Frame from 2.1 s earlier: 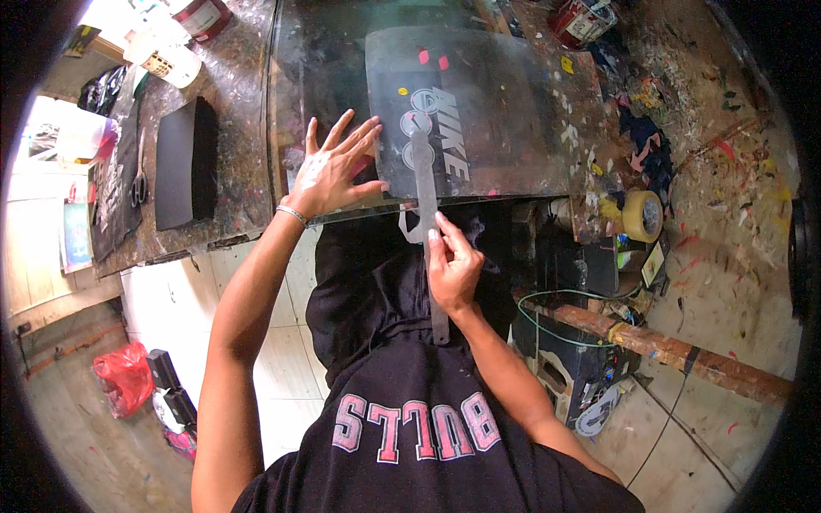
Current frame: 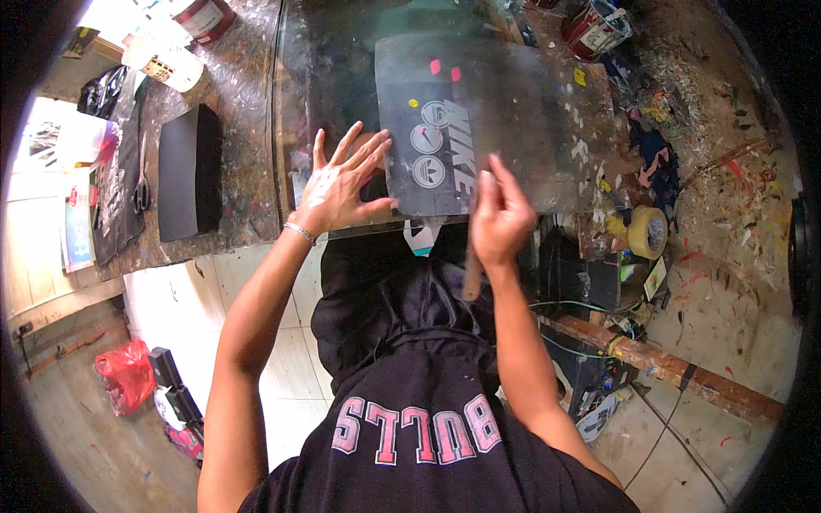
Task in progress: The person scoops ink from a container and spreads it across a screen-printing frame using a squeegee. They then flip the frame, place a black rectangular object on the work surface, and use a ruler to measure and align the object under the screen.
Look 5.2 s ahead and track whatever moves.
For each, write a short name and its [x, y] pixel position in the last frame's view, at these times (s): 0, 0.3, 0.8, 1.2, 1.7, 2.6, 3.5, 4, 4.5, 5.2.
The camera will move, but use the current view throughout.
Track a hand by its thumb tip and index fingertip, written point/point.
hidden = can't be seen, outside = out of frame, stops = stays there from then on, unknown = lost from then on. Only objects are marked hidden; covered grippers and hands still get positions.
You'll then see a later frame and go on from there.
metal ruler: [478, 192] [521, 233] [521, 236] [512, 243] [491, 236] [432, 249] [429, 246] [430, 245] [430, 244] [462, 235]
right hand: [480, 175]/[486, 158] [522, 241]/[530, 223] [521, 242]/[526, 226] [513, 249]/[518, 232] [493, 239]/[498, 221] [436, 245]/[440, 228] [434, 246]/[438, 229] [433, 246]/[437, 230] [434, 246]/[438, 230] [465, 241]/[472, 221]

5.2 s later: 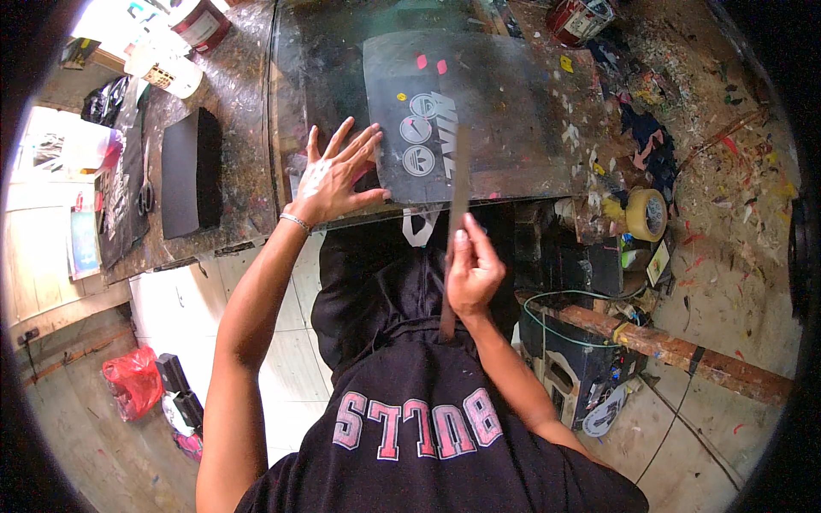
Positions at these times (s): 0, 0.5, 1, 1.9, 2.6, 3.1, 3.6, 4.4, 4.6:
metal ruler: [457, 228] [484, 229] [415, 229] [451, 241] [430, 239] stops
right hand: [460, 234]/[466, 214] [482, 234]/[490, 216] [403, 245]/[412, 206] [445, 238]/[457, 209] [425, 235]/[436, 205] stops

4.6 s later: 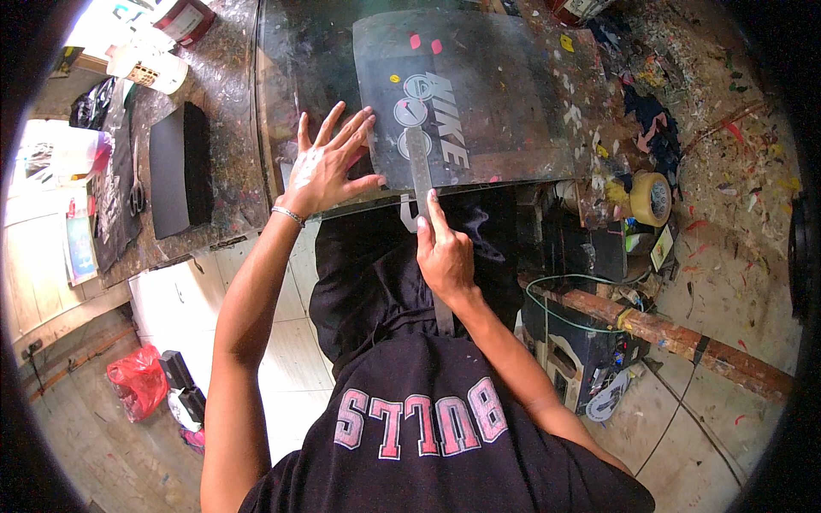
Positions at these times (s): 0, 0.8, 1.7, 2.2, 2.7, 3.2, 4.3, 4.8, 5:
metal ruler: [426, 227] [428, 166] [408, 162] [407, 161] [407, 161] [505, 189] [508, 212] [509, 209] [517, 208]
right hand: [421, 221]/[433, 191] [412, 154]/[428, 119] [395, 143]/[409, 120] [394, 144]/[407, 123] [396, 144]/[408, 120] [497, 184]/[512, 157] [498, 205]/[513, 179] [501, 207]/[517, 181] [507, 203]/[523, 174]

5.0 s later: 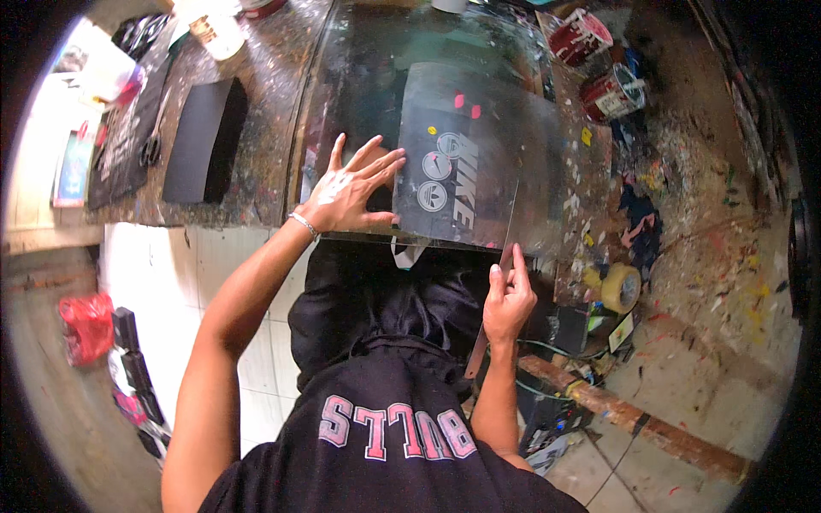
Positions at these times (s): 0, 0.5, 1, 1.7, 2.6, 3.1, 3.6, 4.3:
metal ruler: [502, 273] [524, 246] [522, 229] [543, 243] [544, 246] [542, 248] [540, 251] [527, 243]
transparent film with Nike and round logos: [481, 158] [481, 158] [476, 154] [506, 151] [483, 154] stops
left hand: [396, 222]/[400, 159] [397, 222]/[402, 159] [387, 187]/[391, 157] [514, 266]/[483, 207] [468, 250]/[429, 197] [426, 244]/[384, 198] [383, 229]/[359, 191] [361, 219]/[349, 186]
right hand: [495, 267]/[515, 245] [516, 238]/[534, 218] [514, 222]/[531, 200] [539, 240]/[556, 217] [536, 241]/[553, 219] [536, 240]/[552, 219] [533, 240]/[550, 220] [517, 237]/[537, 213]

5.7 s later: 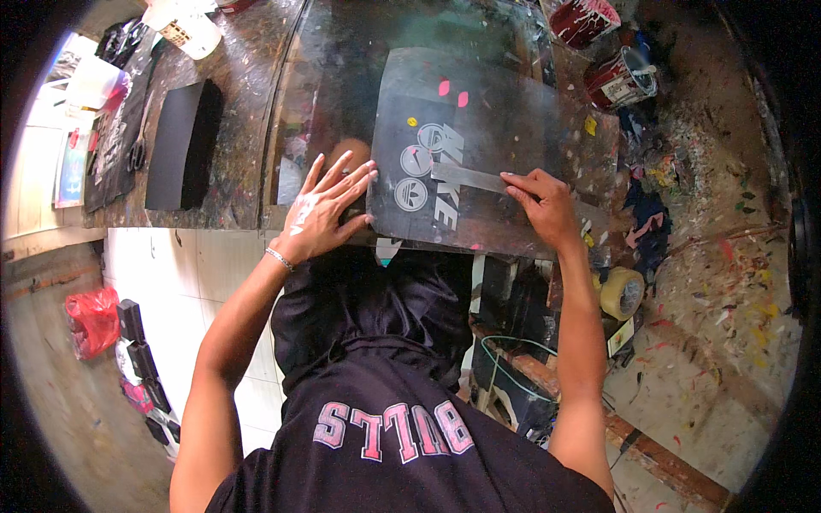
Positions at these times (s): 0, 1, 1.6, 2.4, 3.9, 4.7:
metal ruler: [526, 191] [519, 193] [520, 189] [515, 184] [474, 179] [561, 224]
right hand: [510, 191]/[504, 173] [505, 196]/[499, 178] [505, 192]/[499, 174] [497, 192]/[494, 171] [457, 184]/[453, 165] [543, 208]/[551, 191]

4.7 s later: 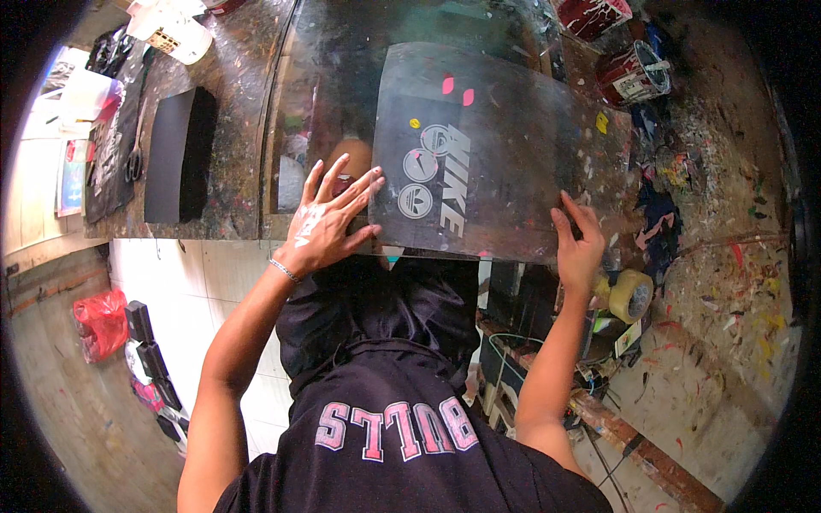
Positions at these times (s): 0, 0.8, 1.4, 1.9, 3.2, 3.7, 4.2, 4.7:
metal ruler: [571, 228] [573, 259] [540, 200] [529, 195] [527, 193] [526, 193] [503, 183] [487, 182]
right hand: [552, 212]/[562, 193] [562, 246]/[571, 229] [523, 210]/[524, 185] [513, 203]/[512, 180] [512, 203]/[510, 180] [510, 202]/[507, 181] [486, 194]/[483, 171] [469, 190]/[464, 171]

